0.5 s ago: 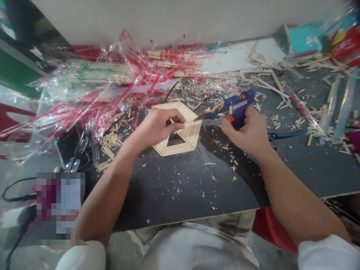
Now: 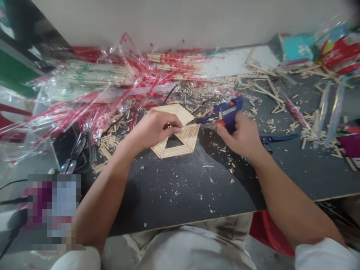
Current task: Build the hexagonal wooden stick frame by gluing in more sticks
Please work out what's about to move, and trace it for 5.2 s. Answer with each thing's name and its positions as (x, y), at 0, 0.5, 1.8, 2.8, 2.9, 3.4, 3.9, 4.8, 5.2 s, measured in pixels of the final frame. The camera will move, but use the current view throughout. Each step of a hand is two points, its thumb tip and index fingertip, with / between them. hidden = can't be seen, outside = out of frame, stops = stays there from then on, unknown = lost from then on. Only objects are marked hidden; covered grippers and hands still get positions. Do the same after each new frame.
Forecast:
short wooden stick: (170, 125) (171, 126) (171, 143) (172, 145) (172, 145) (173, 146) (173, 147) stops
left hand: (180, 130)/(180, 131) (182, 131)/(182, 131) (181, 143)/(180, 142) (180, 144)/(180, 143) (180, 145)/(180, 144) (180, 145)/(179, 145) (181, 146)/(178, 147) (181, 143)/(177, 148) (181, 143)/(177, 149)
right hand: (217, 126)/(224, 124) (217, 126)/(223, 125) (226, 119)/(223, 112) (199, 139)/(190, 133) stops

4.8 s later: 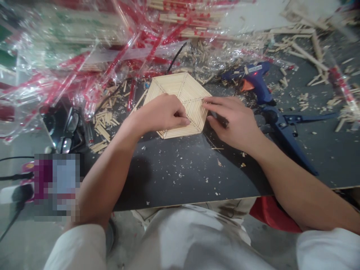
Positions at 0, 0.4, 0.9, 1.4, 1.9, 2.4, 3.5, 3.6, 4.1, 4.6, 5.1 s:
left hand: (186, 122)/(182, 128) (187, 122)/(181, 129) (185, 122)/(178, 128) (181, 122)/(179, 127) (170, 128)/(169, 122) (164, 122)/(165, 121) (182, 125)/(178, 129) stops
right hand: (209, 118)/(197, 107) (209, 118)/(197, 108) (209, 117)/(197, 108) (209, 117)/(197, 108) (208, 118)/(198, 108) (202, 123)/(194, 111) (194, 123)/(190, 125) (192, 123)/(190, 125) (190, 123)/(192, 126) unknown

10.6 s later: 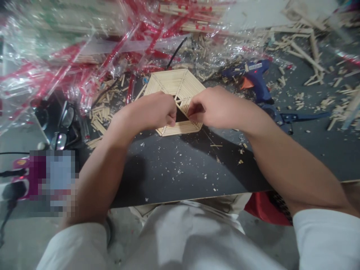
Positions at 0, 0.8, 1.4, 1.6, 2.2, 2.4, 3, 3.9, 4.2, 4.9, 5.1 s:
left hand: (170, 123)/(169, 125) (168, 121)/(170, 127) (168, 122)/(169, 128) (166, 122)/(169, 127) (163, 137)/(165, 125) (163, 137)/(167, 127) (129, 123)/(140, 120) (132, 123)/(133, 118) (140, 123)/(142, 117) (162, 136)/(165, 123) (163, 136)/(164, 124)
right hand: (196, 116)/(188, 120) (196, 121)/(191, 125) (197, 121)/(189, 125) (197, 121)/(189, 125) (194, 120)/(187, 123) (193, 120)/(189, 124) (218, 110)/(216, 121) (216, 108)/(212, 108) (207, 112)/(204, 114) (195, 124)/(191, 127) (196, 123)/(190, 124)

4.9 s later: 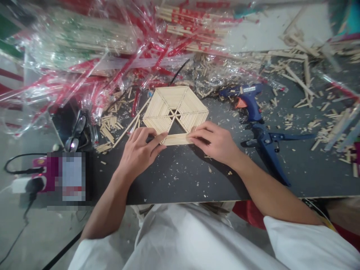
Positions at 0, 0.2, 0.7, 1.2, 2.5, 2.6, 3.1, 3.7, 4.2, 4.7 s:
long wooden stick: (136, 126) (136, 126) (136, 126) (136, 126) (200, 132) (204, 128) (188, 134) (191, 131) (189, 130) (188, 130)
left hand: (163, 145)/(166, 133) (163, 145)/(166, 134) (165, 145)/(169, 136) (150, 140)/(152, 141) (183, 131)/(179, 138) (189, 127)/(185, 135) (181, 131)/(177, 135) (179, 132)/(177, 135) (177, 131)/(172, 136) unknown
right hand: (192, 137)/(189, 140) (193, 136)/(188, 137) (190, 138)/(186, 140) (202, 134)/(202, 141) (201, 134)/(200, 132) (203, 131)/(203, 130) (198, 132)/(197, 134) (198, 132)/(197, 133) (194, 131)/(190, 132) (191, 132)/(188, 132)

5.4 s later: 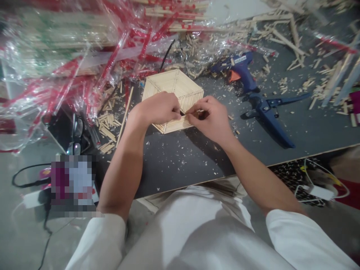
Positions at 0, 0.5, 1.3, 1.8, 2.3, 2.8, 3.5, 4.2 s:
left hand: (178, 117)/(172, 123) (178, 116)/(172, 121) (176, 114)/(176, 119) (173, 128)/(180, 126) (173, 132)/(182, 124) (175, 131)/(182, 126) (175, 130)/(182, 124) (183, 228)/(199, 231)
right hand: (189, 116)/(187, 115) (190, 116)/(187, 115) (191, 114)/(186, 114) (190, 117)/(186, 117) (188, 121)/(185, 122) (189, 123)/(185, 123) (190, 123)/(185, 123) (197, 116)/(191, 116)

